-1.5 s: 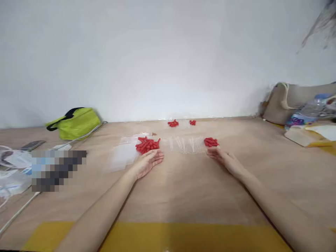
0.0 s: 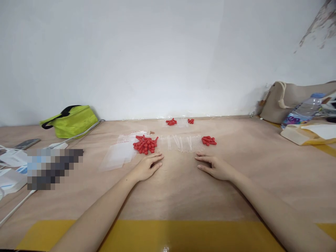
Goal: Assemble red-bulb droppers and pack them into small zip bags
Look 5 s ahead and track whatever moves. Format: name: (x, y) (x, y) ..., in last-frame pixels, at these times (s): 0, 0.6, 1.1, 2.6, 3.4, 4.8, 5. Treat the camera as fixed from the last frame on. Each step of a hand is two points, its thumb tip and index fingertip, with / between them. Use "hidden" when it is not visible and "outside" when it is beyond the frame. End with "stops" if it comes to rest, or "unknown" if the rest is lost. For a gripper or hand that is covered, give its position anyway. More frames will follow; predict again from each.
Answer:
red rubber bulb: hidden hidden hidden hidden (163, 151) (173, 160) (173, 161)
clear glass dropper tube: hidden hidden hidden (192, 153) (192, 153) (182, 160) (182, 161)
right hand: (200, 165)/(195, 159) (185, 141)/(188, 142) (191, 141)/(193, 137) (198, 156)/(195, 156) (198, 156)/(195, 156) (186, 161)/(182, 163) (186, 162)/(182, 164)

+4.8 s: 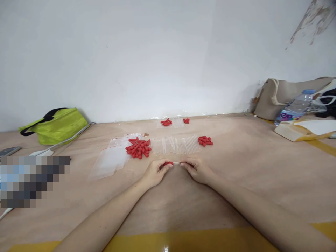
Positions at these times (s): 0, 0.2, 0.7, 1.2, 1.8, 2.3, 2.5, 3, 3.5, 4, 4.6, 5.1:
red rubber bulb: (169, 163) (170, 164) (171, 167) (171, 168) (171, 166) (171, 165) (167, 161) (168, 166) (171, 152) (194, 135) stops
clear glass dropper tube: (178, 163) (178, 164) (180, 167) (180, 167) (179, 167) (179, 165) (179, 162) (180, 165) (182, 157) (197, 141) (199, 144) (199, 144)
left hand: (172, 164)/(175, 165) (173, 165)/(175, 167) (175, 169)/(176, 170) (176, 170)/(176, 170) (175, 169)/(177, 167) (173, 166)/(177, 165) (170, 162)/(173, 159) (173, 168)/(174, 167) (167, 163)/(167, 149) (167, 165)/(169, 163) (167, 166)/(169, 164) (166, 158)/(167, 160)
right hand: (182, 164)/(178, 166) (182, 165)/(179, 167) (183, 167)/(184, 172) (182, 168)/(182, 173) (182, 166)/(181, 171) (182, 166)/(180, 167) (185, 161)/(182, 161) (187, 164)/(185, 167) (190, 157)/(189, 159) (198, 142)/(200, 147) (200, 138)/(201, 138) (201, 136)/(199, 138)

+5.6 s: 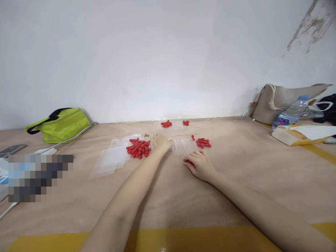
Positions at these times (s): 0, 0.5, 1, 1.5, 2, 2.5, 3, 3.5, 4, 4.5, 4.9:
red rubber bulb: (187, 161) (188, 161) (189, 154) (187, 161) (185, 162) (185, 163) (185, 163) (185, 165) (184, 166) (184, 165) (188, 162)
clear glass dropper tube: hidden hidden (174, 155) (176, 162) (175, 162) (176, 163) (176, 164) (177, 164) (176, 166) (176, 165) (176, 162)
left hand: (173, 139)/(166, 141) (171, 143)/(167, 142) (170, 158)/(170, 159) (169, 163)/(171, 163) (170, 163)/(172, 164) (171, 165)/(174, 166) (171, 166)/(174, 167) (173, 166)/(175, 170) (173, 167)/(174, 170) (173, 166)/(176, 168) (172, 165)/(175, 163)
right hand: (187, 162)/(186, 163) (188, 162)/(184, 161) (187, 156)/(185, 153) (184, 163)/(183, 163) (183, 165)/(182, 164) (184, 165)/(182, 165) (183, 166)/(182, 166) (182, 168)/(183, 168) (181, 168)/(182, 168) (181, 167)/(180, 167) (185, 165)/(184, 163)

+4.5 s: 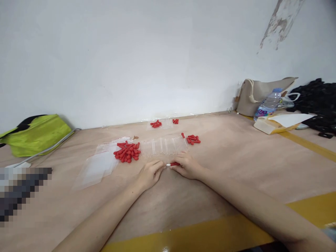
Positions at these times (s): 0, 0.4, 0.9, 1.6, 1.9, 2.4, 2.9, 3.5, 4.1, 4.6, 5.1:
red rubber bulb: (175, 165) (178, 161) (178, 162) (177, 162) (177, 159) (180, 156) (190, 130) (183, 133) stops
clear glass dropper tube: (167, 165) (167, 163) (168, 164) (168, 163) (168, 161) (169, 159) (186, 143) (185, 142) (187, 143) stops
left hand: (164, 167)/(167, 169) (163, 166)/(166, 163) (163, 166)/(164, 166) (164, 166)/(164, 167) (163, 164)/(164, 163) (162, 164)/(165, 160) (164, 165)/(166, 162) (164, 166)/(166, 165) (164, 165)/(166, 165) (161, 160)/(162, 160) (163, 142)/(158, 144)
right hand: (172, 166)/(172, 166) (175, 164)/(175, 163) (175, 165)/(175, 165) (174, 164)/(173, 164) (174, 162)/(171, 160) (174, 161)/(173, 158) (185, 133)/(183, 133) (183, 136)/(183, 135) (190, 135)/(191, 138) (193, 129)/(193, 132) (186, 140)/(185, 141)

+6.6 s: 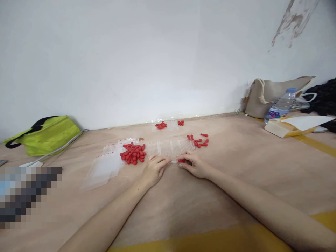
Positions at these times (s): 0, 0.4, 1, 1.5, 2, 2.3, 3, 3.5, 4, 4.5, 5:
red rubber bulb: (182, 161) (182, 163) (181, 167) (180, 164) (187, 143) (186, 132) (184, 138) stops
clear glass dropper tube: (174, 162) (175, 164) (175, 167) (175, 164) (180, 156) (187, 145) stops
red rubber bulb: (204, 135) (204, 135) (204, 135) (204, 135) (204, 135) (204, 135) (205, 131) (195, 139) (185, 157) (186, 155) (182, 162)
left hand: (166, 163)/(172, 161) (168, 166)/(175, 163) (170, 169)/(177, 167) (172, 167)/(176, 163) (175, 171)/(175, 162) (173, 167)/(174, 164) (172, 167)/(174, 166) (157, 149)/(155, 150) (161, 146)/(157, 147) (167, 160)/(166, 161) (168, 164)/(169, 164)
right hand: (181, 164)/(175, 161) (181, 166)/(176, 165) (180, 169)/(177, 168) (181, 166)/(176, 163) (183, 148)/(183, 143) (185, 136)/(184, 135) (201, 134)/(203, 132) (193, 140)/(191, 139) (184, 158)/(182, 157) (186, 156)/(182, 156) (183, 164)/(179, 163)

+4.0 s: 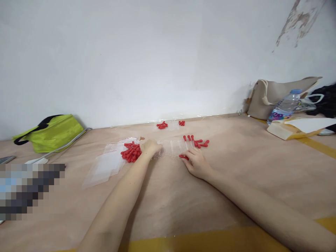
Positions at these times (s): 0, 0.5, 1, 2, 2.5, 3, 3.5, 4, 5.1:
red rubber bulb: (184, 157) (185, 155) (181, 161) (182, 165) (181, 165) (186, 148) (193, 131) (193, 134) (193, 137)
clear glass dropper tube: hidden (171, 156) (172, 161) (174, 165) (174, 166) (175, 161) (193, 145) stops
left hand: (161, 146)/(158, 146) (166, 159)/(166, 160) (168, 164)/(168, 164) (168, 167)/(172, 167) (170, 167)/(171, 170) (175, 174)/(174, 159) (171, 167)/(172, 159) (171, 168)/(172, 163) (160, 147)/(159, 146)
right hand: (184, 158)/(181, 157) (186, 156)/(182, 156) (182, 163)/(179, 163) (180, 166)/(178, 167) (179, 168)/(178, 168) (181, 151)/(183, 146) (191, 133)/(192, 132) (192, 134)/(192, 133) (207, 137)/(204, 136)

